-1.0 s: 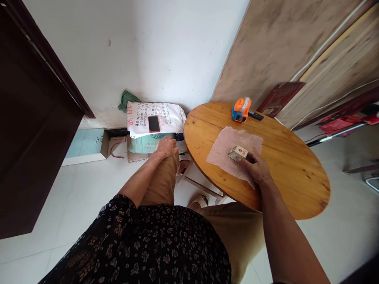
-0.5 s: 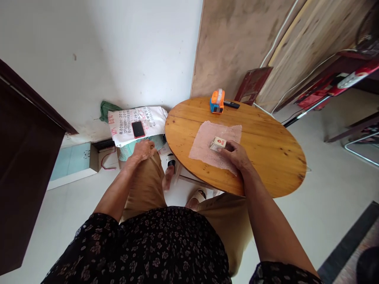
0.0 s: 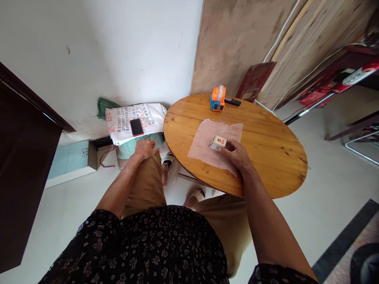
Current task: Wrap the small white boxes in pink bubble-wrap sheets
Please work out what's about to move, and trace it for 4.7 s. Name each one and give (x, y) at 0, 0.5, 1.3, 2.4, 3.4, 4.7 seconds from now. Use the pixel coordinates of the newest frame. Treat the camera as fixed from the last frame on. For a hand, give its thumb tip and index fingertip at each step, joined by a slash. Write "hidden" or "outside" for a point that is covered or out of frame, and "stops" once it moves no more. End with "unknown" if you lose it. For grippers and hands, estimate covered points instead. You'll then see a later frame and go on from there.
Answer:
pink bubble-wrap sheet: (213, 145) (213, 145) (213, 145) (221, 138) (222, 138) (228, 141)
left hand: (156, 148)/(155, 147) (173, 138)/(177, 135) (205, 146)/(217, 134) (220, 143)/(223, 139) (221, 142)/(219, 141) (221, 142)/(222, 139)
right hand: (217, 149)/(219, 143) (219, 149)/(219, 143) (220, 150)/(220, 142) (232, 154)/(224, 153) (230, 141)/(232, 145) (234, 142)/(230, 141)

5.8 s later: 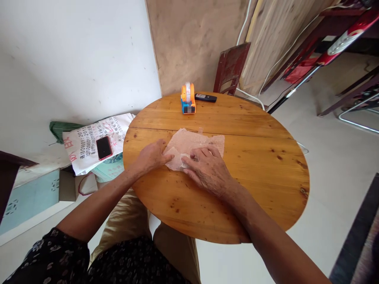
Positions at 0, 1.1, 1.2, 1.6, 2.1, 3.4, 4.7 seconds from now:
small white box with red print: (182, 163) (192, 164) (192, 164) hidden hidden hidden hidden
pink bubble-wrap sheet: (192, 148) (202, 149) (202, 148) (204, 156) (205, 156) (200, 152) (197, 148)
left hand: (171, 156)/(167, 146) (184, 168)/(189, 169) (186, 167)/(188, 169) (191, 165)/(187, 170) (192, 164)/(190, 167) (193, 164)/(191, 167) (190, 165)/(194, 157)
right hand: (186, 168)/(185, 162) (189, 169)/(188, 143) (191, 170)/(189, 144) (229, 165)/(226, 158) (221, 162)/(225, 154) (198, 158)/(210, 143) (224, 144)/(222, 137)

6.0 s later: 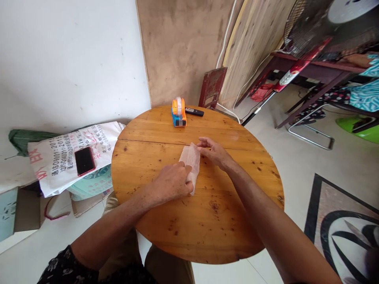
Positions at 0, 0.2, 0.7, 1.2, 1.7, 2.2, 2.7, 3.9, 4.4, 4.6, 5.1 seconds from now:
pink bubble-wrap sheet: (191, 164) (191, 164) (190, 164) (190, 164) (190, 165) (191, 165) (190, 165) (190, 164) (186, 175) (185, 178) (184, 181)
left hand: (187, 180)/(188, 176) (188, 181)/(189, 175) (188, 181)/(187, 177) (188, 181)/(187, 177) (188, 181)/(188, 177) (188, 181)/(187, 178) (187, 181)/(189, 174) (185, 180)/(191, 175) (186, 178)/(180, 158) (185, 181)/(187, 168) (177, 191)/(187, 173)
right hand: (198, 148)/(196, 140) (199, 147)/(198, 142) (195, 149)/(193, 146) (197, 150)/(196, 149) (192, 148)/(192, 150) (191, 149)/(195, 142) (190, 149)/(191, 142) (191, 151)/(191, 142) (190, 173)/(188, 157) (189, 183)/(192, 160) (187, 188)/(190, 167)

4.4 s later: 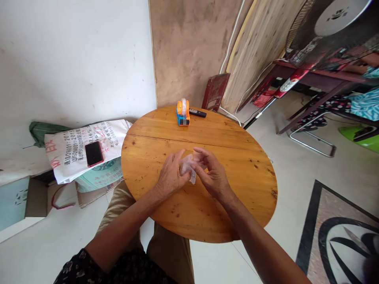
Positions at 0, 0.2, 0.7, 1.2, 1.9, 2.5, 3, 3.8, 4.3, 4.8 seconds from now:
left hand: (188, 170)/(184, 152) (188, 172)/(190, 161) (180, 181)/(190, 165) (185, 178)/(191, 167) (189, 163)/(188, 166) (194, 161)/(193, 161) (192, 161)/(188, 160) (191, 164)/(192, 157) (191, 167)/(193, 158) (191, 167)/(192, 162)
right hand: (193, 163)/(192, 149) (191, 173)/(195, 152) (189, 178)/(193, 158) (191, 177)/(193, 157) (189, 175)/(194, 148) (190, 172)/(196, 146) (189, 171)/(197, 148) (198, 165)/(203, 148) (200, 163)/(198, 153) (195, 155)/(195, 156)

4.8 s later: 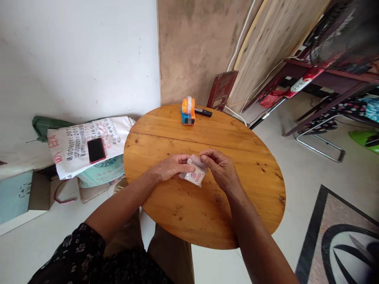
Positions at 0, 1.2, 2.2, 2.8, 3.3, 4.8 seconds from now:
left hand: (198, 170)/(198, 164) (188, 166)/(192, 166) (187, 164)/(189, 166) (187, 163)/(189, 166) (187, 163)/(188, 166) (185, 161)/(186, 160)
right hand: (202, 157)/(201, 158) (199, 162)/(197, 164) (197, 171)/(188, 169) (196, 171)/(188, 170) (203, 168)/(198, 158) (198, 174)/(195, 169)

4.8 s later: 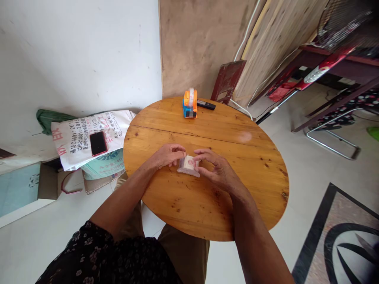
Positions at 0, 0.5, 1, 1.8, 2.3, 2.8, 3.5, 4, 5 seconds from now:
small white box with red print: (190, 164) (190, 164) (190, 164) (190, 164) (189, 164) (189, 164) (196, 172) (197, 171) (193, 178)
pink bubble-wrap sheet: (189, 166) (189, 166) (188, 167) (189, 165) (188, 166) (188, 167) (198, 168) (200, 168) (199, 165)
left hand: (185, 154)/(186, 153) (186, 156)/(187, 154) (186, 157)/(187, 156) (184, 153)/(184, 152) (185, 156)/(185, 156) (187, 156)/(186, 157) (193, 174)/(201, 152) (193, 179)/(203, 158) (196, 169)/(198, 161)
right hand: (197, 166)/(194, 162) (194, 162)/(192, 163) (194, 161)/(191, 163) (206, 157)/(203, 156) (194, 164)/(191, 163) (193, 164)/(189, 164) (217, 147)/(214, 149) (221, 143)/(220, 147) (213, 146)/(216, 140)

